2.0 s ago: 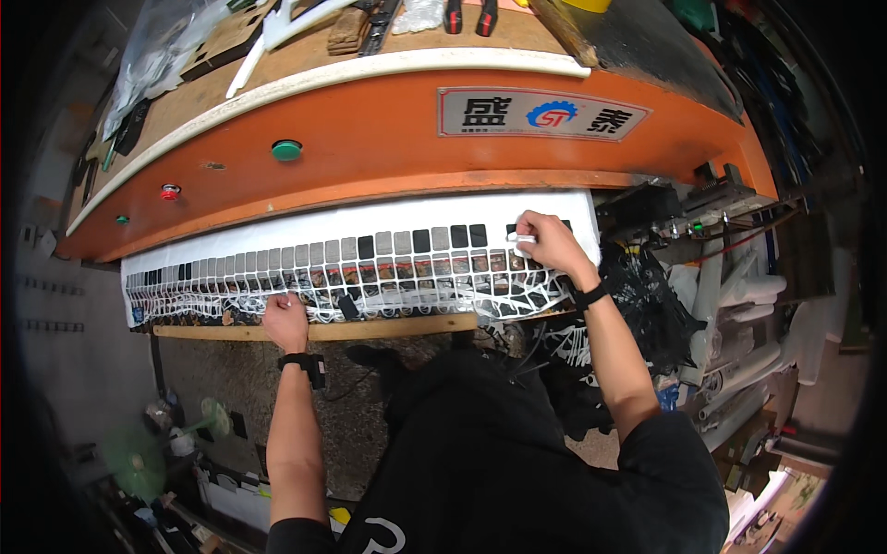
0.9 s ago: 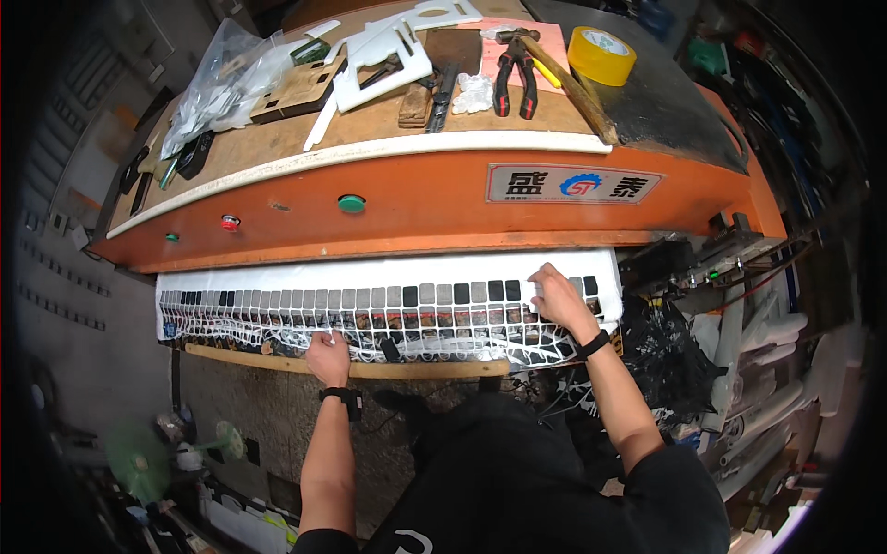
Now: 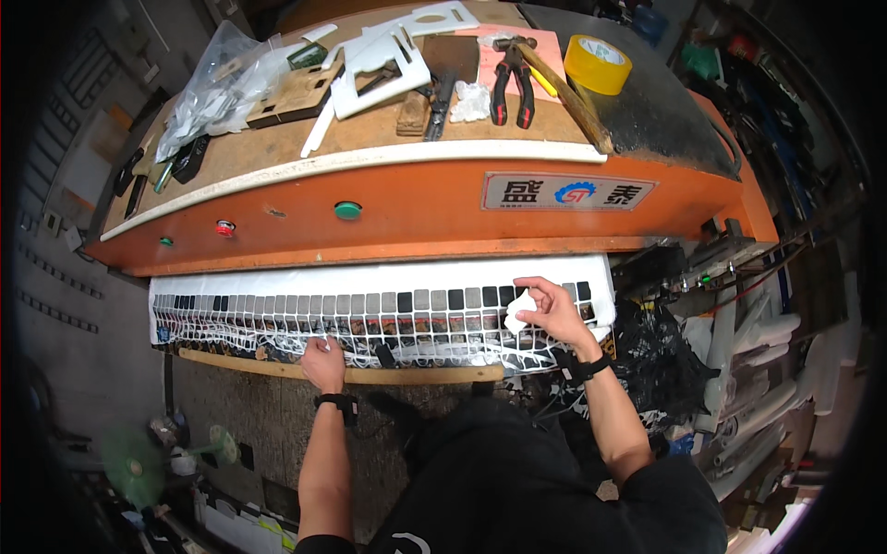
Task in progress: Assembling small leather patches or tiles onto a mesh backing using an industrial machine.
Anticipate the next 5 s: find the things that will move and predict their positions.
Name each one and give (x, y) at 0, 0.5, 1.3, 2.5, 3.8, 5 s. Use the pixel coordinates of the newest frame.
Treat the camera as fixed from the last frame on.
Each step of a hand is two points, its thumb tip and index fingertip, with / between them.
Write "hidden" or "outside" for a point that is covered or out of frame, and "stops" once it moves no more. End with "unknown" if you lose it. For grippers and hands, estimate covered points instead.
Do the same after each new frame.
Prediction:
stack of white fabric patches: (520, 310) (395, 114) hidden hidden hidden hidden
black leather patch: (405, 301) (405, 301) (405, 301) (426, 300) hidden hidden
left hand: (330, 337)/(325, 349) (343, 340)/(341, 347) (378, 347)/(369, 344) (361, 350)/(353, 352) (399, 319)/(399, 314) (441, 282)/(436, 286)
right hand: (517, 318)/(514, 288) (388, 112)/(392, 96) (285, 45)/(291, 43) (417, 311)/(419, 296) (505, 292)/(505, 285) (489, 294)/(495, 293)

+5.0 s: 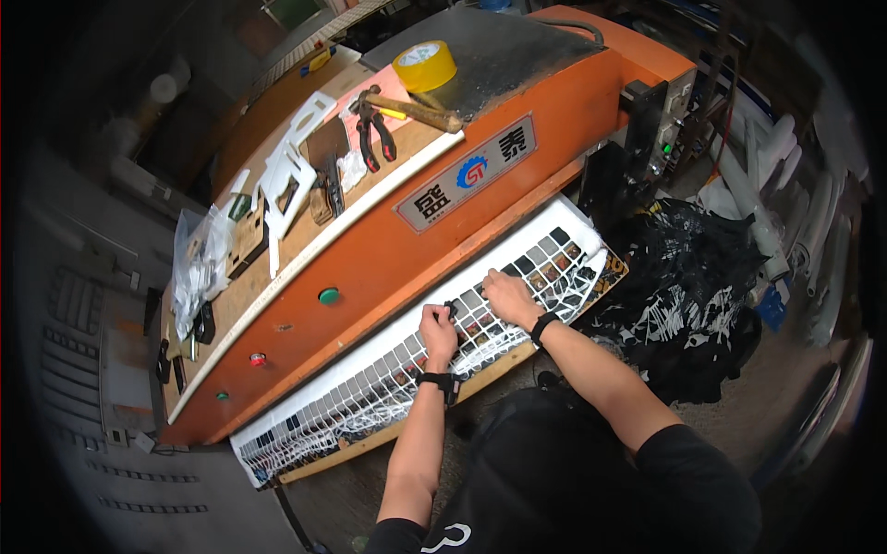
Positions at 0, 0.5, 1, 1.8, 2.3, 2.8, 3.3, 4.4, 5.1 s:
left hand: (445, 307)/(443, 313) (447, 315)/(447, 306) (454, 339)/(460, 321) (499, 290)/(490, 283) (490, 289)/(490, 287) (490, 288)/(490, 278) (521, 271)/(516, 268) (505, 275)/(502, 278) (515, 267)/(495, 268)
right hand: (488, 292)/(491, 288) (515, 257)/(507, 253) (486, 303)/(461, 291) (512, 279)/(510, 268) (511, 278)/(512, 274) (566, 234)/(558, 228) (559, 245)/(559, 234) (544, 261)/(537, 258) (523, 270)/(528, 268)

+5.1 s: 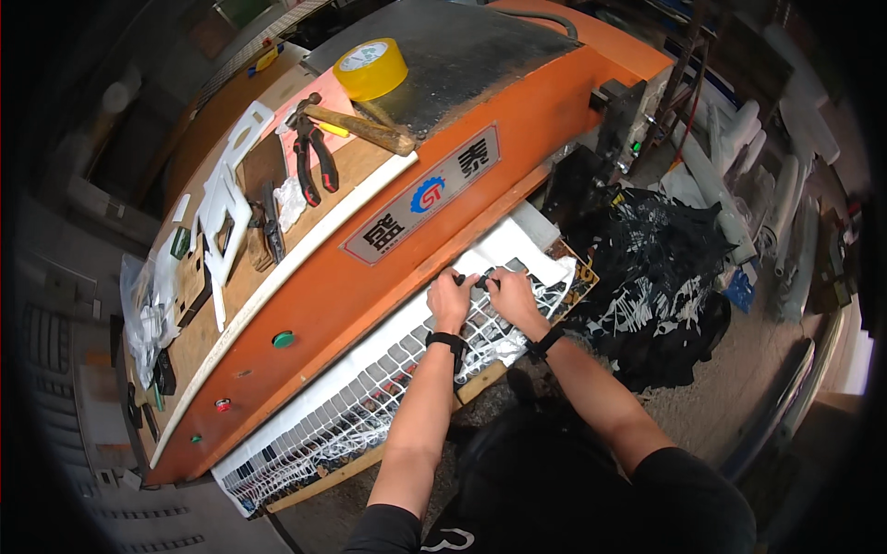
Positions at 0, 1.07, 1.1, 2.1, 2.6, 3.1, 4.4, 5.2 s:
black leather patch: hidden hidden hidden (266, 461) (275, 451) (277, 446) hidden (250, 494)
left hand: (478, 278)/(457, 280) (526, 315)/(514, 303) (533, 324)/(521, 307) (283, 466)/(282, 465) (281, 449)/(277, 448) (278, 441)/(277, 442) (293, 440)/(291, 435) (247, 482)/(248, 479)
right hand: (487, 282)/(492, 279) (526, 310)/(508, 310) (525, 311)/(506, 311) (663, 290)/(650, 300) (534, 441)/(546, 421) (544, 512)/(547, 509) (393, 491)/(401, 481) (291, 444)/(289, 437)

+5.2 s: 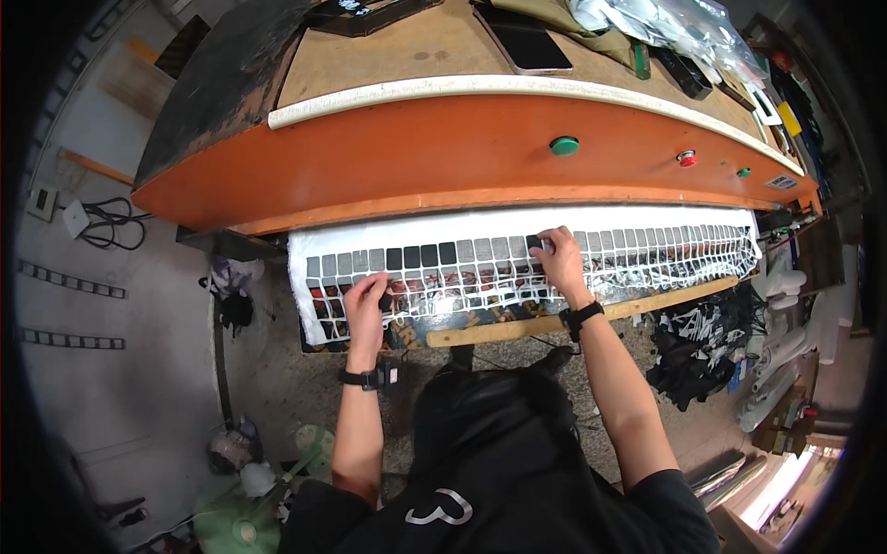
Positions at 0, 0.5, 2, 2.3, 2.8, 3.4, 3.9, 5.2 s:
black leather patch: (448, 253) (448, 253) (448, 253) (448, 253) (449, 251) (476, 248) (388, 285) hidden
black leather patch: (412, 256) (412, 256) (412, 256) (412, 256) (410, 257) (388, 263) hidden hidden
left hand: (380, 278)/(387, 274) (393, 256)/(389, 251) (412, 252)/(407, 248) (401, 255)/(399, 254) (412, 254)/(408, 248) (379, 256)/(378, 258) (337, 317)/(351, 329) (357, 296)/(351, 297)
right hand: (534, 252)/(541, 241) (536, 246)/(542, 246) (442, 248)/(445, 245) (463, 247)/(464, 238) (451, 254)/(454, 247) (465, 242)/(464, 234) (394, 289)/(396, 276) (481, 264)/(478, 280)

